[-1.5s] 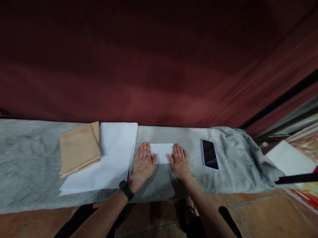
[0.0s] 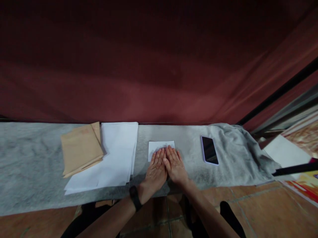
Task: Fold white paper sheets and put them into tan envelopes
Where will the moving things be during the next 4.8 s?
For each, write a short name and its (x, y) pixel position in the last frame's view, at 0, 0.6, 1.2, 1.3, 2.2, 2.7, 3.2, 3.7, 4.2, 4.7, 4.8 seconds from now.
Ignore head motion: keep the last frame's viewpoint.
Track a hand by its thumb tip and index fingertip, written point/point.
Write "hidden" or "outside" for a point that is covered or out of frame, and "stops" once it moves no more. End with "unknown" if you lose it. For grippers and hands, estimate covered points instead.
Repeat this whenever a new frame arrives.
left hand: (164, 165)/(166, 152) (166, 169)/(160, 154) (166, 170)/(158, 153) (166, 169)/(158, 153) (163, 156)/(163, 145) (158, 153)/(152, 144) (160, 154)/(158, 143) (161, 154)/(161, 144) (158, 161)/(156, 147) (151, 159)/(158, 154) (154, 154)/(158, 153)
right hand: (166, 161)/(167, 149) (169, 164)/(170, 152) (173, 163)/(174, 152) (173, 163)/(174, 152) (166, 154)/(166, 146) (170, 153)/(173, 144) (170, 152)/(172, 143) (165, 152)/(166, 144) (172, 153)/(173, 144) (180, 155)/(173, 146) (179, 155)/(173, 146)

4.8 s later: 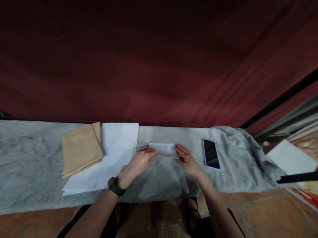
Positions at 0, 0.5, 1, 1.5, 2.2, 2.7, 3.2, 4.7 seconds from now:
folded white paper: (163, 151) (163, 158) (165, 157) (164, 154) (164, 157) (164, 153) (164, 156) (164, 158)
left hand: (154, 156)/(159, 155) (153, 151)/(153, 141) (153, 152)/(157, 142) (163, 171)/(167, 158) (158, 170)/(152, 155) (163, 165)/(166, 152) (161, 160)/(157, 148) (166, 172)/(162, 156)
right hand: (180, 158)/(173, 149) (176, 155)/(173, 155) (177, 156)/(177, 149) (164, 166)/(163, 155) (172, 172)/(175, 158) (165, 164)/(166, 153) (169, 160)/(172, 149) (172, 166)/(173, 154)

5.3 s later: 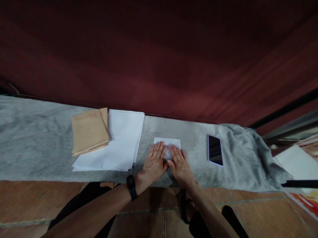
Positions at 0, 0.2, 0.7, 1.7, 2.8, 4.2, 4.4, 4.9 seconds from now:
folded white paper: (167, 148) (168, 148) (168, 148) (173, 135) (168, 150) stops
left hand: (168, 161)/(167, 148) (168, 162)/(167, 148) (161, 152)/(156, 140) (165, 141)/(168, 142) (164, 159)/(161, 145) (171, 159)/(168, 144) (170, 158)/(165, 143) (162, 154)/(158, 141)
right hand: (171, 161)/(171, 148) (170, 162)/(171, 149) (174, 160)/(176, 148) (189, 149)/(193, 138) (174, 158)/(177, 146) (175, 152)/(178, 142) (176, 152)/(180, 142) (178, 153)/(182, 143)

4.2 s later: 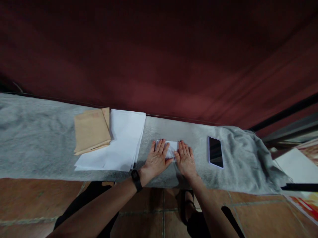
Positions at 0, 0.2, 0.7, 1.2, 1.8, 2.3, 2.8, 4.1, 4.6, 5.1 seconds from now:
left hand: (172, 160)/(169, 145) (171, 159)/(166, 144) (163, 155)/(159, 141) (167, 163)/(168, 149) (167, 166)/(164, 149) (165, 164)/(161, 147) (167, 159)/(166, 146) (157, 149)/(156, 139) (102, 130)/(82, 127) unknown
right hand: (176, 153)/(179, 143) (177, 153)/(181, 144) (179, 154)/(183, 144) (175, 159)/(177, 147) (175, 163)/(178, 150) (178, 164)/(182, 151) (177, 160)/(180, 148) (176, 155)/(180, 145) stops

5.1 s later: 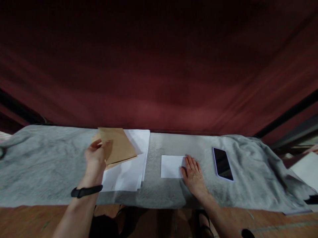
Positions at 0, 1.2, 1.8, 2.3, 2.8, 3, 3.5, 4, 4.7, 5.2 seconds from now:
folded white paper: (174, 167) (174, 167) (174, 167) (174, 167) (174, 167) (174, 167) (180, 168) (194, 150) (187, 158) (190, 160)
tan envelope: hidden (169, 148) (166, 163) (164, 164) (165, 166) (161, 158) (153, 161) (153, 161) (152, 158) (161, 160)
right hand: (182, 169)/(184, 158) (184, 161)/(182, 160) (183, 166)/(183, 168) (182, 162)/(183, 160) (187, 160)/(181, 164) (193, 158)/(190, 160) (185, 168)/(187, 166) (202, 152)/(205, 155) (192, 160)/(191, 162) (186, 160)/(185, 164)

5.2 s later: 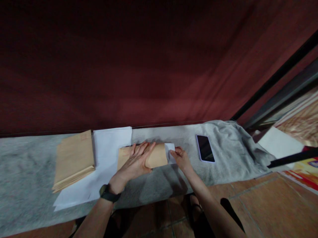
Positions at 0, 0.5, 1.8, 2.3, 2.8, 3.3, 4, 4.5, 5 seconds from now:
tan envelope: (144, 157) (149, 158) (162, 144) (161, 148) (159, 148) (160, 149) (159, 148) (159, 150) (159, 152)
left hand: (150, 167)/(154, 144) (154, 168)/(159, 145) (161, 164)/(155, 155) (157, 168)/(152, 157) (155, 154)/(157, 151) (164, 145)/(167, 137) (166, 158)/(168, 148) (168, 172)/(171, 157) (169, 183)/(172, 165)
right hand: (170, 152)/(170, 156) (170, 153)/(170, 149) (170, 159)/(171, 155) (171, 164)/(170, 156) (166, 163)/(162, 153) (166, 165)/(161, 155) (167, 151)/(164, 145) (161, 141)/(158, 133) (161, 143)/(159, 134)

